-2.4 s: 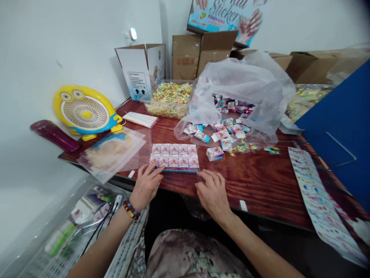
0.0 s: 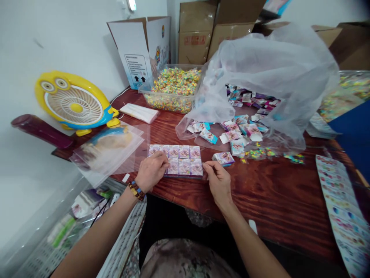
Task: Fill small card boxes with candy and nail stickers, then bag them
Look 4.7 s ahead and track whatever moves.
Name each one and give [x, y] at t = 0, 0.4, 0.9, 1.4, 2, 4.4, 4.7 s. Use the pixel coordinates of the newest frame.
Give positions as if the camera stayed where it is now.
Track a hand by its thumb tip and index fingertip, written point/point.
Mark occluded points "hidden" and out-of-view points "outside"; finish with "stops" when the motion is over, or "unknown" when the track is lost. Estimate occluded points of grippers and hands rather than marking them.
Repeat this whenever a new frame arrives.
clear bag filled with card boxes: [176, 161] [176, 161] [176, 159] [175, 159] [176, 160] hidden outside
left hand: [168, 163]/[167, 167] [168, 162]/[167, 166] [168, 158]/[167, 164] [154, 184]/[151, 178] [146, 159]/[148, 168] unknown
right hand: [205, 165]/[203, 169] [206, 167]/[203, 163] [168, 183]/[168, 163] [169, 183]/[168, 163] [171, 183]/[169, 164] unknown

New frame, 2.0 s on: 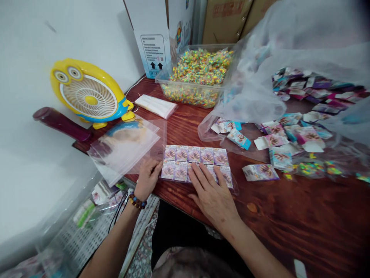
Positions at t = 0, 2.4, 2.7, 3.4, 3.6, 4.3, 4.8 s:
clear bag filled with card boxes: [197, 166] hidden hidden outside outside hidden hidden

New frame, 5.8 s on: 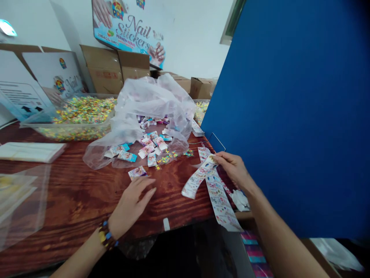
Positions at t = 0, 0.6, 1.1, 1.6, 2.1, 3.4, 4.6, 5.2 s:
nail sticker strip: [198, 176] [159, 183] [146, 204] [150, 203] [136, 212] [143, 212] [153, 193] [154, 196]
small candy packet: hidden hidden hidden hidden [151, 168] [151, 168] [165, 167] [153, 197]
left hand: [155, 189]/[158, 182] [152, 193]/[146, 190] [150, 198]/[156, 191] [148, 201]/[150, 195] [132, 198]/[138, 198] [143, 205]/[144, 208] [152, 190]/[152, 192] [153, 192]/[152, 195]
right hand: [212, 157]/[210, 160] [172, 162]/[170, 162] [160, 178]/[157, 163] [158, 186]/[158, 192] [143, 227]/[132, 225] [147, 205]/[150, 211] [165, 169]/[166, 170] [155, 194]/[155, 191]

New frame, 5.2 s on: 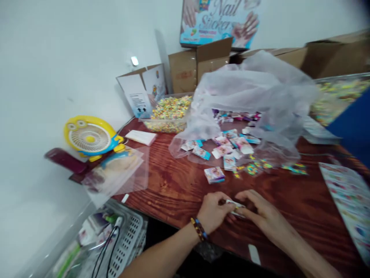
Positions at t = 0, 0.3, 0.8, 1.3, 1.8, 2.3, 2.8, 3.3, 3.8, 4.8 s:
nail sticker strip: [236, 208] [225, 206] [235, 198] [240, 196] [245, 194] [244, 194] [245, 194] [259, 179] [222, 188] hidden
small candy packet: [238, 210] [222, 206] [231, 196] [239, 193] [248, 192] [248, 194] [251, 194] [264, 180] [221, 188] hidden
small blue card box: [230, 163] [230, 163] [230, 163] [230, 163] [230, 163] [230, 163] [229, 163] [225, 179] [209, 186] [209, 191]
clear plastic bag: [132, 170] [132, 170] [144, 174] [150, 180] stops
left hand: [237, 204]/[233, 205] [211, 198]/[213, 195] [169, 194]/[163, 181] [173, 200]/[176, 189] [228, 148]/[225, 144] [218, 143]/[216, 139] [238, 163]/[230, 153] [223, 186]/[230, 171] [206, 193]/[211, 179] [208, 195]/[212, 182]
right hand: [236, 205]/[235, 201] [226, 206]/[228, 211] [235, 200]/[237, 201] [240, 195]/[243, 199] [245, 195]/[246, 200] [245, 196]/[246, 201] [246, 195]/[247, 201] [260, 184]/[256, 183] [227, 187]/[226, 192] [215, 187]/[210, 190]

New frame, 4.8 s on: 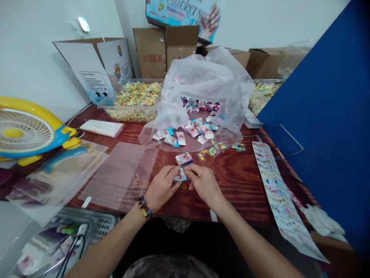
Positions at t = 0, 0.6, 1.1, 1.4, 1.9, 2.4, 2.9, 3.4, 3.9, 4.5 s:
small blue card box: [180, 175] [182, 188] [183, 190] [185, 195] [186, 196] [186, 199] [188, 195] [190, 196] [206, 176] [205, 176]
left hand: [180, 179]/[183, 167] [182, 192]/[183, 180] [183, 194]/[181, 183] [186, 199]/[185, 188] [185, 200]/[179, 187] [185, 202]/[182, 188] [187, 198]/[187, 182] [192, 199]/[191, 186] [169, 168]/[170, 161] [136, 172]/[132, 167]
right hand: [185, 171]/[181, 174] [188, 183]/[185, 181] [187, 186]/[185, 181] [190, 188]/[186, 188] [188, 186]/[184, 189] [191, 188]/[184, 192] [193, 188]/[185, 183] [193, 191]/[191, 190] [204, 164]/[201, 157] [190, 164]/[185, 160]

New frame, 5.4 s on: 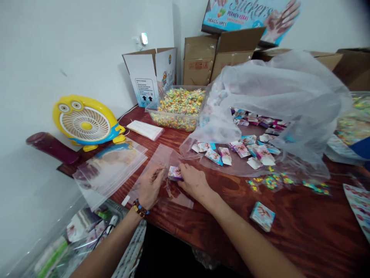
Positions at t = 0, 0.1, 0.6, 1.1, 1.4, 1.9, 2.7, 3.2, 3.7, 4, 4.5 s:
small blue card box: [262, 216] [262, 216] [262, 216] [262, 216] [262, 216] [262, 216] [233, 204] [218, 193] stops
purple-topped stack of card boxes: [175, 174] [173, 170] [168, 162] [166, 156] stops
small pink card box: [225, 156] [225, 156] [225, 156] [225, 156] [225, 156] [225, 156] [225, 156] [229, 184] [248, 218] [244, 224] [252, 229]
left hand: [164, 170]/[166, 169] [165, 171]/[168, 169] [168, 193]/[168, 176] [170, 196]/[166, 178] [170, 197]/[168, 181] [169, 199]/[167, 183] [226, 211]/[235, 198] [228, 196]/[232, 175] [252, 229]/[253, 215] [246, 232]/[249, 221] [273, 242]/[269, 220]
right hand: [181, 180]/[179, 172] [177, 177]/[176, 169] [173, 167]/[173, 157] [171, 162]/[174, 155] [170, 160]/[172, 159] [177, 168]/[174, 169] [238, 164]/[233, 164] [243, 191]/[238, 167] [325, 225]/[309, 211] outside outside

